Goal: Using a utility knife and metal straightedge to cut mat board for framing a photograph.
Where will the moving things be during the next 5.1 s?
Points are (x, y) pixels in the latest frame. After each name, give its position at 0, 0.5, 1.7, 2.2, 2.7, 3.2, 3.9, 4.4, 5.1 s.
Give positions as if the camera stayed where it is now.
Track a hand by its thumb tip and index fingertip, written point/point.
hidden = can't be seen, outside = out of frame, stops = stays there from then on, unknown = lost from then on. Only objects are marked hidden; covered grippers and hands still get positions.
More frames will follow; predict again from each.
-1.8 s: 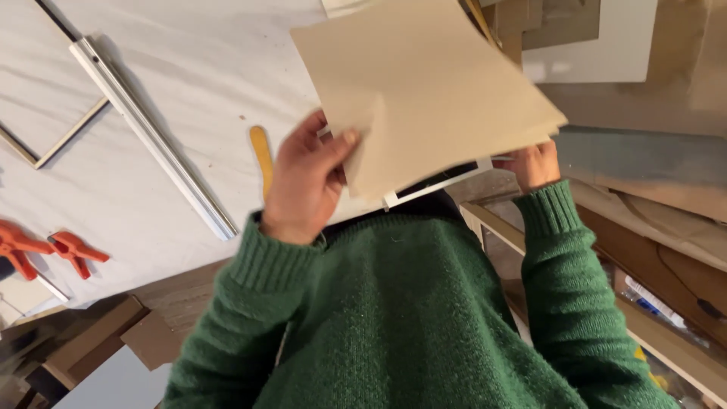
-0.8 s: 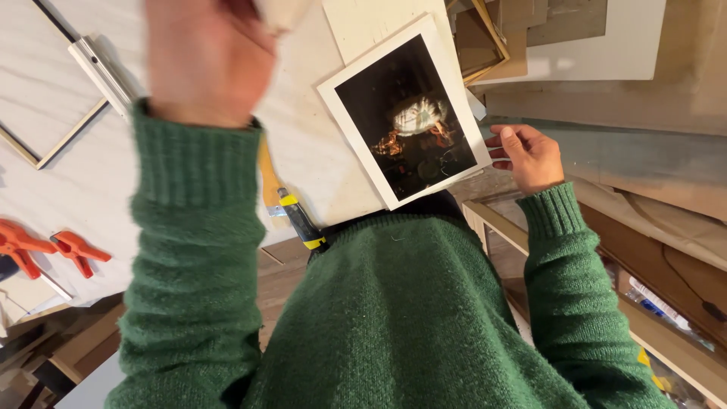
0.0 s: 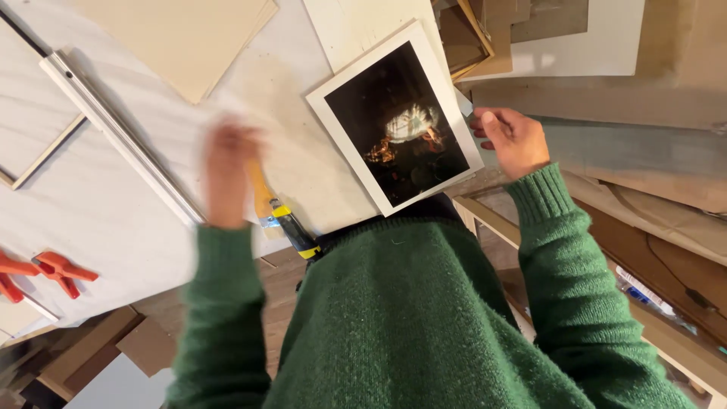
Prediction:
white-bordered photograph: (395, 120) (412, 114) (360, 187) (353, 191) (353, 191) (353, 191) (386, 178) (389, 179) (394, 153)
flat brush with yellow wooden handle: (264, 193) (264, 193) (218, 230) (204, 240) (145, 231) (233, 287) (476, 210) (484, 205) (497, 266)
black and yellow utility knife: (295, 231) (295, 231) (295, 231) (274, 280) (276, 273) (260, 255) stops
left hand: (244, 139)/(236, 124) (342, 142)/(345, 127) (269, 227)/(256, 209) (262, 227)/(240, 213) (209, 217)/(178, 206) (274, 257)/(279, 240) (331, 228)/(325, 215) (328, 234)/(321, 224) (267, 95)/(259, 79)
right hand: (488, 115)/(478, 113) (489, 125)/(479, 121) (404, 225)/(395, 226) (303, 270)/(308, 255) (302, 287)/(306, 267) (288, 266)/(282, 227) (502, 155)/(492, 155) (489, 156)/(480, 156) (499, 254)/(491, 255)

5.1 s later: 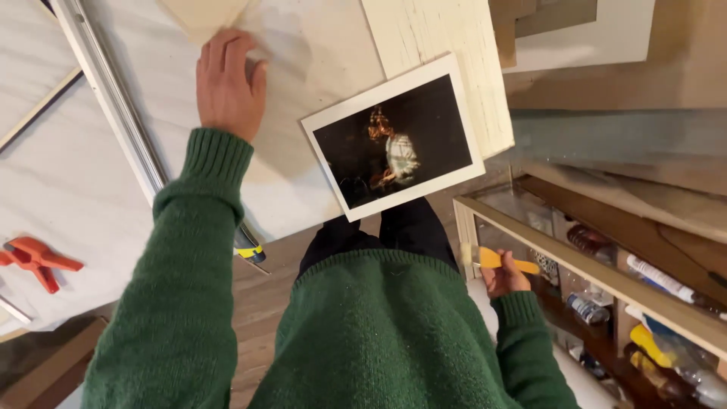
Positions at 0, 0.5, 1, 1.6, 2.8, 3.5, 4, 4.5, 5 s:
flat brush with yellow wooden handle: (495, 260) (541, 176) (488, 134) (481, 186) (362, 212) (367, 195) (371, 182) (481, 175) (423, 218)
left hand: (258, 67)/(250, 48) (268, 63)/(256, 45) (262, 60)/(254, 42) (263, 60)/(254, 43) (264, 57)/(255, 42) (261, 58)/(257, 42) (263, 55)/(259, 39) (269, 54)/(263, 39) (273, 51)/(267, 33)
right hand: (495, 251)/(487, 252) (532, 169)/(533, 165) (472, 140)/(472, 136) (471, 175)/(467, 170) (371, 192)/(359, 194) (343, 190)/(325, 184) (380, 207)/(368, 200) (463, 202)/(446, 188) (423, 225)/(414, 216)

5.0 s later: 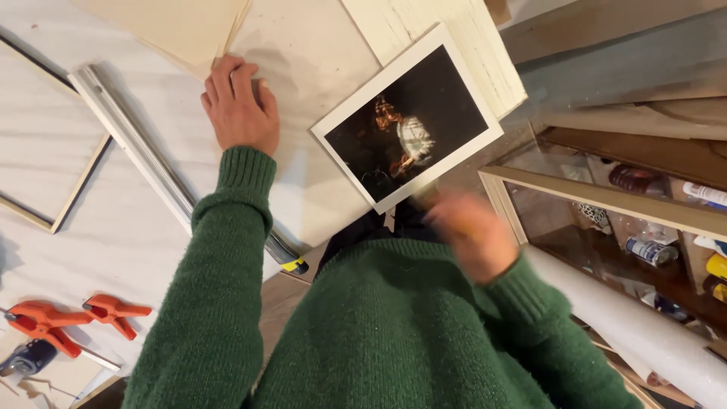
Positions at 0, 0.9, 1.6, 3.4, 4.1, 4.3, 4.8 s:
beige backing sheets: (182, 25) (182, 25) (182, 25) (223, 30) (271, 261) (248, 259) (271, 262)
flat brush with yellow wooden handle: (445, 214) (501, 139) (575, 166) (323, 60) stops
left hand: (263, 84)/(254, 69) (266, 86)/(257, 72) (266, 86)/(257, 71) (224, 87)/(186, 71) (184, 301)/(165, 277) (180, 313)/(149, 292) (225, 290)/(213, 287)
right hand: (447, 221)/(435, 215) (493, 146)/(499, 133) (554, 165)/(575, 171) outside (380, 265)/(373, 246) (377, 292)/(357, 265) (332, 238)/(312, 234)

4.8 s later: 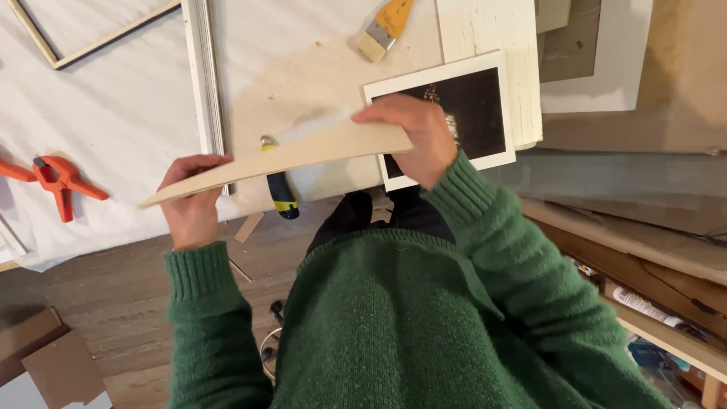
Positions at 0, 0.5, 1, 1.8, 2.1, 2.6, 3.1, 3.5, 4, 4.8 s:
beige backing sheets: (284, 157) (246, 129) (249, 86) (418, 250) (416, 195) (409, 138) (413, 121) (419, 117) (420, 118) (425, 110)
left hand: (222, 171)/(213, 161) (222, 167)/(213, 158) (220, 141)/(211, 127) (362, 240)/(364, 224) (359, 215)/(364, 208) (361, 187)/(362, 178) (363, 164)/(356, 153) (359, 160)/(355, 161) (360, 159)/(356, 160) (363, 153)/(359, 151)
right hand: (369, 133)/(359, 116) (329, 89)/(329, 82) (348, 80)/(349, 67) (464, 259)/(460, 242) (481, 224)/(479, 217) (491, 173)/(484, 173) (493, 161)/(491, 162) (497, 157)/(497, 160) (498, 159)/(498, 159) (501, 150)/(501, 154)

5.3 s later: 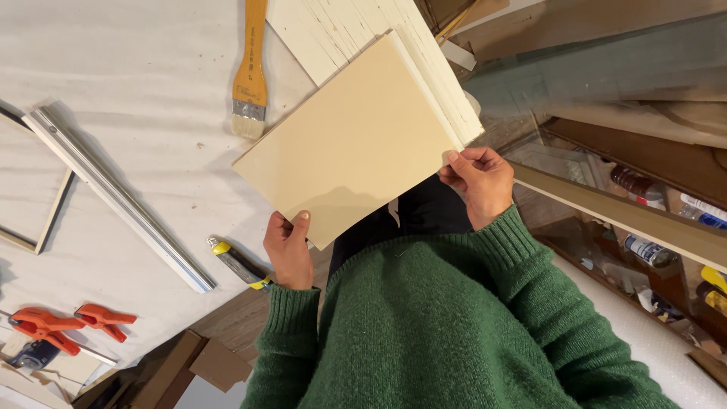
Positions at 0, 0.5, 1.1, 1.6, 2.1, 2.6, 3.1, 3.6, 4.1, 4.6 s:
beige backing sheets: (350, 142) (355, 139) (366, 130) (367, 127) (368, 127) (366, 128) (366, 129) (364, 128) (323, 150) (323, 150)
metal straightedge: (118, 200) (118, 200) (118, 200) (118, 200) (118, 200) (118, 200) (118, 200) (118, 200) (107, 192) (66, 200)
left hand: (303, 214)/(300, 209) (306, 213)/(303, 208) (313, 207)/(310, 201) (314, 205)/(311, 199) (313, 205)/(310, 198) (313, 204)/(310, 199) (313, 205)/(310, 201) (299, 213)/(298, 205) (189, 254)/(163, 253) (159, 264)/(144, 260)
right hand: (456, 153)/(458, 154) (461, 152)/(463, 153) (470, 145)/(471, 147) (472, 144)/(472, 147) (473, 145)/(473, 148) (473, 146)/(473, 148) (473, 146)/(474, 149) (477, 147)/(478, 148) (442, 206)/(439, 210) (383, 250)/(385, 242)

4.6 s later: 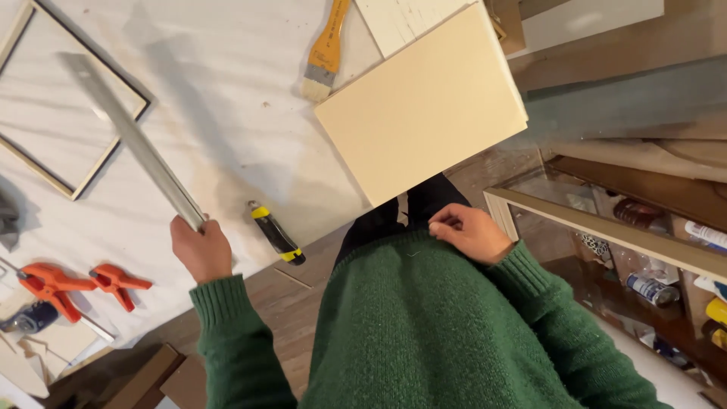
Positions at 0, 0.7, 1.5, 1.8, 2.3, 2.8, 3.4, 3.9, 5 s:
flat brush with yellow wooden handle: (327, 48) (327, 48) (327, 48) (327, 48) (327, 48) (216, 37) (168, 153) stops
black and yellow utility knife: (275, 234) (275, 234) (275, 234) (275, 234) (275, 234) (275, 234) (267, 227) (362, 205) (605, 108)
metal straightedge: (136, 142) (489, 112) (647, 58) (576, 10) outside (591, 51) (459, 62) (356, 125) outside
left hand: (207, 222)/(194, 216) (408, 222)/(415, 217) (465, 191)/(460, 204) (470, 182)/(469, 174) (325, 91)/(308, 72) (227, 52)/(219, 43) (280, 234)/(243, 226) (380, 221)/(362, 189) (497, 16)/(490, 9)
right hand: (435, 227)/(434, 222) (506, 84)/(468, 86) outside (500, 130)/(479, 127) outside/(726, 29) (567, 153)/(556, 133) (476, 161)/(507, 117) (402, 230)/(406, 198) (580, 134)/(597, 125)

